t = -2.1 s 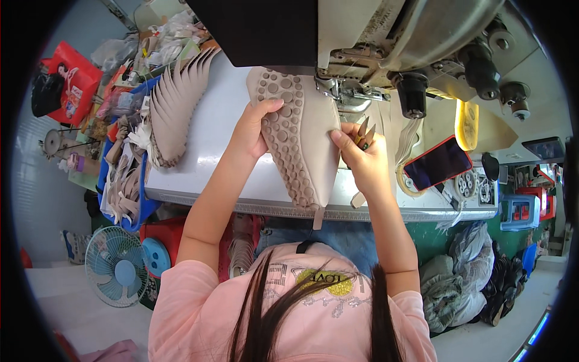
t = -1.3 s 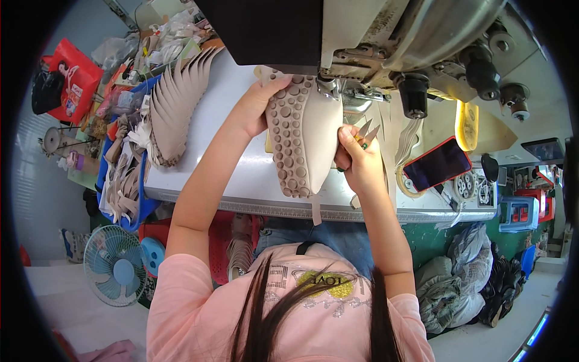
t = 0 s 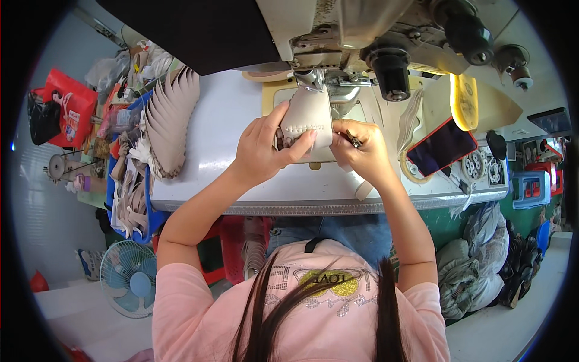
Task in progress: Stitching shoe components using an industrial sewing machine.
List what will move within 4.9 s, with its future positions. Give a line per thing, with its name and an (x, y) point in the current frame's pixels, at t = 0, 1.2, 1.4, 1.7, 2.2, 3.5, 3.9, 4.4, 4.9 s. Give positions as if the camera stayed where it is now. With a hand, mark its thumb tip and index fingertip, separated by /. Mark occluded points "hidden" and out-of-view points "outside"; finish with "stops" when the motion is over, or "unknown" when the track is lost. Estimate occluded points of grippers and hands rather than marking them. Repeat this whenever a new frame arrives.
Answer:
beige studded shoe upper: (306, 119) (360, 109) (364, 110) (348, 115) (324, 119) (292, 116) (301, 123) (229, 82) (237, 81)
thread snips: (351, 139) (345, 137) (344, 137) (349, 128) (348, 143) (365, 125) (395, 113) (399, 107) (403, 100)
beige binding strip: (345, 165) (330, 122) (332, 133) (335, 150) (332, 158) hidden hidden hidden hidden
left hand: (302, 144)/(314, 137) (310, 112)/(300, 96) (306, 96)/(296, 85) (306, 90)/(295, 78) (306, 116)/(289, 67) (288, 46)/(289, 43) (300, 105)/(287, 78) (242, 84)/(242, 82) (253, 98)/(256, 109)
right hand: (332, 137)/(328, 134) (330, 136)/(324, 126) (325, 137)/(320, 129) (324, 132)/(319, 123) (326, 148)/(321, 141) (337, 122)/(329, 119) (373, 111)/(371, 110) (361, 94)/(369, 87) (376, 96)/(379, 95)

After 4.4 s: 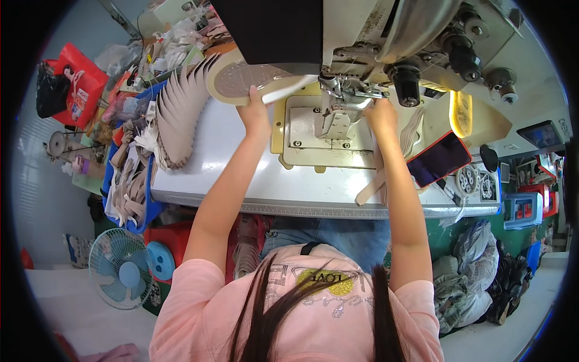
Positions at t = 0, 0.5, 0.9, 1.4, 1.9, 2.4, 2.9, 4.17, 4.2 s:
beige studded shoe upper: (253, 80) (271, 77) stops
beige studded shoe upper: hidden hidden hidden (170, 127) (171, 124) (181, 118) (217, 147) (307, 128) (307, 129)
thread snips: (400, 120) (404, 114) (410, 126) (443, 171) (382, 171) (342, 164) (343, 150) (367, 132) (367, 132)
beige binding strip: hidden (382, 131) (383, 126) (406, 190) (353, 183) (308, 165) (316, 160) (319, 205) (318, 206)
left hand: (256, 86)/(255, 84) (266, 100)/(267, 111) (146, 125)/(136, 126) (179, 129)/(156, 127) (174, 137)/(155, 124) (186, 120)/(163, 106) (220, 148)/(207, 124) (298, 103)/(297, 96) (298, 103)/(297, 96)
right hand: (365, 107)/(373, 101) (380, 109)/(383, 108) (387, 138)/(391, 136) (408, 200)/(418, 181) (352, 187)/(343, 178) (310, 173)/(306, 171) (316, 143)/(313, 144) (338, 126)/(336, 130) (338, 127)/(336, 130)

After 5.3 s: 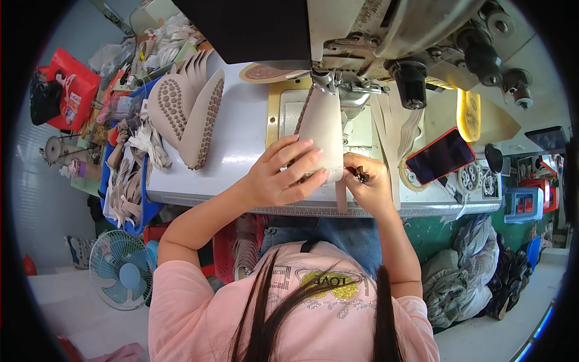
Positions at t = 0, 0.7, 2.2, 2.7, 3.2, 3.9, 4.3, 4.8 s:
beige studded shoe upper: (319, 134) (318, 137) (338, 158) stops
thread snips: (358, 174) (494, 176) (370, 97) (366, 99) (362, 101) hidden hidden hidden
beige binding strip: (341, 195) hidden hidden (359, 202) stops
hinged metal bobbin cover: (353, 99) (353, 99) (379, 104) hidden hidden hidden hidden hidden
left hand: (313, 175)/(320, 175) (311, 177)/(320, 176) (324, 190)/(327, 185) (326, 237)/(328, 229) (344, 101)/(345, 91) (342, 98)/(347, 92) (341, 98)/(349, 89) (341, 101)/(348, 86)
right hand: (341, 174)/(336, 166) (493, 164)/(494, 154) (373, 104)/(380, 97) (367, 104)/(370, 91) (364, 110)/(370, 92) (357, 112)/(367, 116) (357, 106)/(369, 110) (362, 119)/(363, 102)

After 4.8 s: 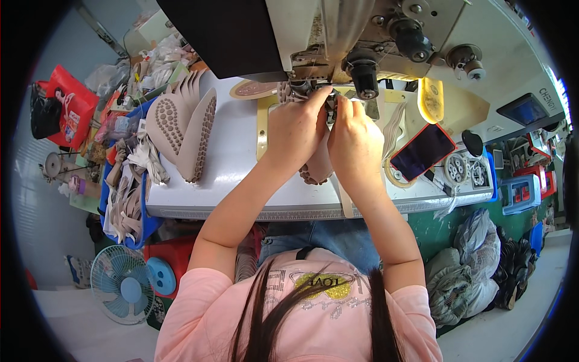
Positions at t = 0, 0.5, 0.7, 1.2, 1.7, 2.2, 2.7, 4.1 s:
thread snips: hidden (389, 160) (493, 146) (474, 115) (492, 147) (441, 174) (388, 197) (385, 176)
metal bobbin case: (330, 101) (303, 111) (250, 135) (247, 154) (247, 145) (331, 155) (358, 170) (324, 96)
bobbin wound with thread: (474, 70) (474, 70) (474, 70) (473, 67) (492, 100) (429, 137) (361, 173) hidden
left hand: (321, 108)/(326, 93) (296, 118)/(297, 107) (250, 140)/(248, 134) (245, 159)/(245, 154) (247, 143)/(249, 139) (326, 156)/(331, 143) (354, 184)/(353, 158) (327, 103)/(330, 91)
right hand: (341, 122)/(341, 106) (386, 147)/(386, 132) (480, 101)/(490, 82) (466, 75)/(478, 62) (477, 88)/(498, 83) (389, 177)/(384, 147) (361, 180)/(375, 167) (372, 175)/(376, 135)

